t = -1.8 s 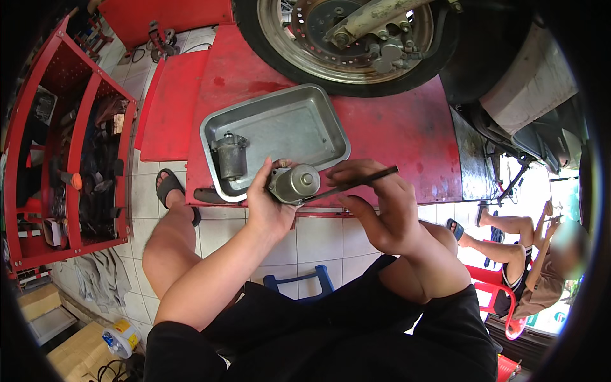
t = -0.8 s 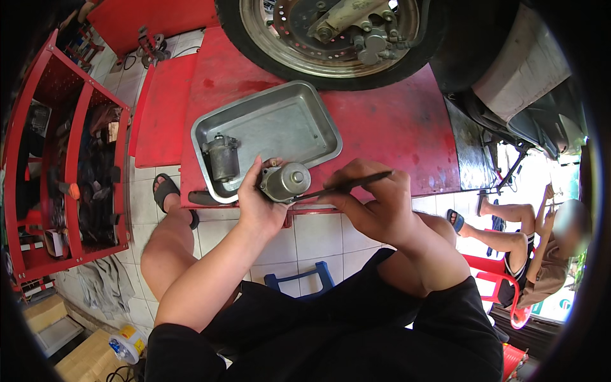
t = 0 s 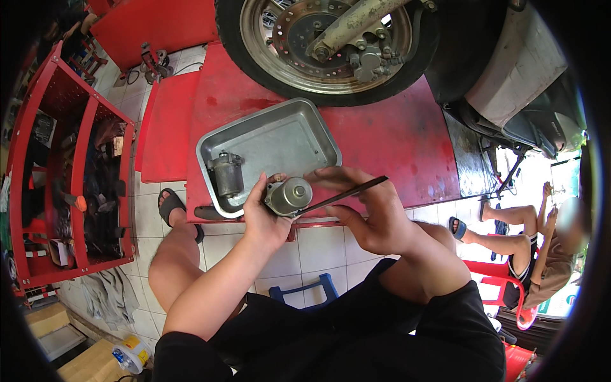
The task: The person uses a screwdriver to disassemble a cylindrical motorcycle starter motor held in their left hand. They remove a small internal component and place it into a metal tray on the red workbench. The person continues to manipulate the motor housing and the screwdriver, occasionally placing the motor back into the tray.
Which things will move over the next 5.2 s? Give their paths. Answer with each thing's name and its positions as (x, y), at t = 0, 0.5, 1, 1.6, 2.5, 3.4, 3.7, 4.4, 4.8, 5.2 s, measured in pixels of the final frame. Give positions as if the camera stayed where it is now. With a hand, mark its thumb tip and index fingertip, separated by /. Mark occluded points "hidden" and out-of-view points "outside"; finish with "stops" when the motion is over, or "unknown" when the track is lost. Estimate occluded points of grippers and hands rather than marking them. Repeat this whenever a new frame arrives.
grey cylindrical starter motor: (289, 196) (278, 199) (266, 198) (266, 195) (267, 198) (285, 206) (278, 203) (279, 208) (287, 228) (289, 242)
long black screwdriver shaft: (343, 195) (334, 203) (308, 201) (305, 203) (302, 206) (373, 174) (338, 153) (339, 152) (340, 184) (325, 204)
left hand: (261, 173)/(280, 176) (256, 178)/(279, 178) (247, 174)/(271, 171) (246, 173)/(268, 171) (246, 176)/(272, 174) (264, 184)/(291, 184) (256, 177)/(283, 177) (255, 174)/(284, 179) (267, 177)/(308, 197) (271, 184)/(315, 210)
right hand: (324, 203)/(326, 180) (321, 219)/(321, 202) (306, 212)/(302, 192) (303, 215)/(300, 199) (313, 211)/(301, 191) (359, 178)/(349, 167) (326, 155)/(327, 152) (321, 151)/(324, 150) (316, 194)/(320, 187) (317, 221)/(316, 209)

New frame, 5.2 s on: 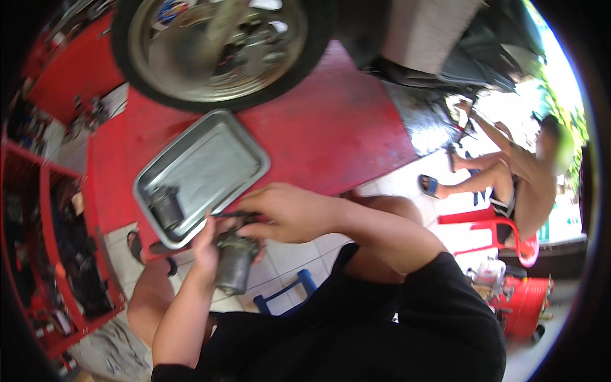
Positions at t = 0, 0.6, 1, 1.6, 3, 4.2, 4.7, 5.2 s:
grey cylindrical starter motor: (235, 260) (226, 250) (220, 244) (216, 241) (223, 248) (206, 237) (208, 226) (204, 229)
long black screwdriver shaft: (253, 215) (240, 213) (243, 211) (246, 208) hidden (259, 143) (247, 175) (264, 164)
left hand: (199, 211)/(253, 221) (192, 200)/(236, 213) (184, 198)/(222, 214) (178, 198)/(211, 206) (172, 206)/(212, 189) (162, 194)/(204, 200) (166, 192)/(200, 195) (160, 196)/(207, 200)
right hand: (248, 235)/(247, 222) (242, 230)/(244, 219) (235, 229)/(239, 214) (230, 225)/(236, 210) (216, 225)/(221, 204) (259, 124)/(238, 129) (234, 142)/(226, 159) (241, 154)/(239, 166)

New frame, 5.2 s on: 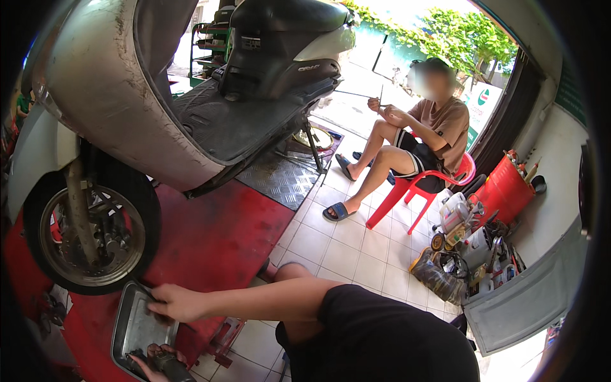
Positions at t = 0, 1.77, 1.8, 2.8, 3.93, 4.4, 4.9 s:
grey cylindrical starter motor: (172, 368) (186, 375) (187, 376) (190, 376) (194, 378) (176, 381) outside
long black screwdriver shaft: (172, 308) (165, 320) (166, 321) (162, 321) (167, 318) (184, 292) (183, 293)
left hand: (130, 357)/(161, 347) (139, 364)/(177, 353) (140, 365)/(177, 354) (141, 362)/(180, 350) (145, 361)/(185, 356) (127, 365)/(164, 360) (125, 367)/(163, 363)
right hand: (153, 311)/(159, 318) (167, 322)/(161, 325) (168, 324)/(160, 327) (163, 326)/(151, 317) (168, 325)/(158, 323) (180, 301)/(179, 294) (180, 299)/(179, 298)

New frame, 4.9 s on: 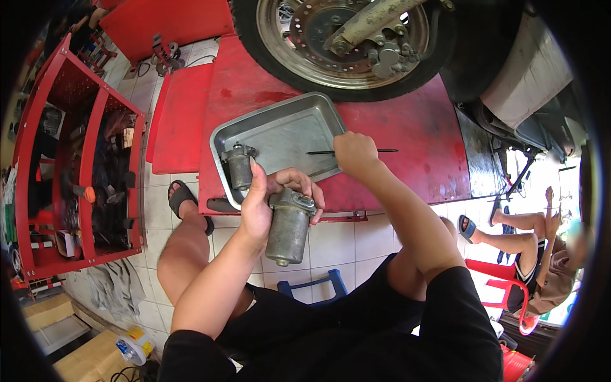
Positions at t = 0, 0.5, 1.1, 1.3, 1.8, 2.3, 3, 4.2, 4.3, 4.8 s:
grey cylindrical starter motor: (289, 226) (295, 225) (301, 225) (304, 226) (285, 230) (282, 222) (279, 220) (280, 214) (277, 219) (271, 221)
long black screwdriver shaft: (352, 151) (364, 145) (361, 197) (362, 198) (337, 197) (335, 196) (335, 200) (340, 200) (340, 208) (334, 203)
left hand: (245, 159)/(306, 195) (256, 158)/(311, 194) (266, 162)/(317, 195) (274, 163)/(321, 198) (260, 177)/(294, 190) (257, 161)/(294, 184) (250, 159)/(287, 179) (251, 159)/(287, 181) (248, 157)/(285, 177) (244, 163)/(283, 184)
right hand: (345, 152)/(342, 150) (351, 153)/(348, 143) (329, 218)/(334, 203) (329, 216)/(334, 207) (318, 225)/(321, 202) (318, 221)/(323, 201) (317, 221)/(317, 203) (316, 222)/(318, 201) (317, 224)/(321, 202) (313, 224)/(311, 199)

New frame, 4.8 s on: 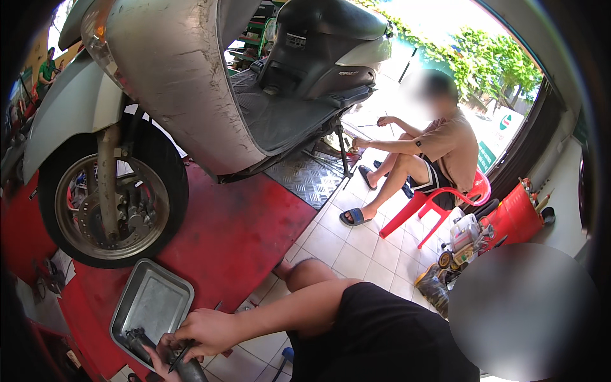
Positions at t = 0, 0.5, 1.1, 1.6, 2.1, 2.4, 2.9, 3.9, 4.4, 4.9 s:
grey cylindrical starter motor: (187, 367) (191, 367) (202, 364) (202, 365) (201, 369) (201, 368) (197, 369) (182, 362) (188, 364) (176, 373)
long black screwdriver shaft: (194, 337) (197, 343) (208, 338) (209, 337) (204, 340) (208, 340) (203, 340) (197, 337) (200, 343) (194, 294)
left hand: (139, 344)/(172, 339) (142, 346)/(178, 333) (156, 340)/(199, 331) (157, 340)/(199, 331) (152, 345)/(193, 336) (154, 344)/(193, 335) (151, 344)/(190, 335) (147, 341)/(170, 339) (142, 339)/(177, 335) (125, 343)/(167, 351)
right hand: (193, 358)/(179, 345) (200, 356)/(177, 340) (209, 355)/(199, 342) (211, 352)/(201, 341) (207, 354)/(197, 345) (210, 350)/(199, 343) (203, 357)/(191, 339) (192, 356)/(181, 342) (192, 352)/(182, 338) (194, 303)/(184, 302)

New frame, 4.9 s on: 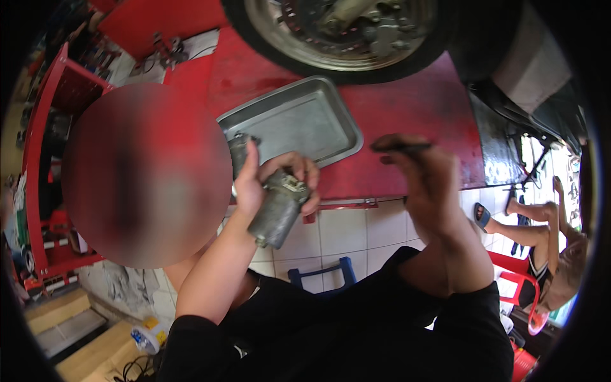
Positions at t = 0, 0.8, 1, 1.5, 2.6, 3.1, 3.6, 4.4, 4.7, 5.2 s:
grey cylindrical starter motor: (279, 209) (298, 217) (297, 219) (304, 220) (294, 182) (289, 193) (277, 192) (270, 188) (272, 185) (271, 172)
long black screwdriver shaft: (409, 147) (419, 173) (423, 175) (397, 182) hidden hidden (545, 314) outside (432, 293) (405, 185)
left hand: (243, 137)/(295, 179) (274, 141)/(318, 195) (272, 142)/(318, 196) (287, 153)/(324, 199) (272, 136)/(310, 153) (268, 144)/(307, 161) (252, 147)/(289, 159) (244, 141)/(285, 155) (251, 144)/(288, 157) (240, 133)/(267, 140)
right hand: (396, 155)/(387, 145) (417, 176)/(410, 173) (422, 178)/(415, 174) (379, 193)/(383, 180) unknown

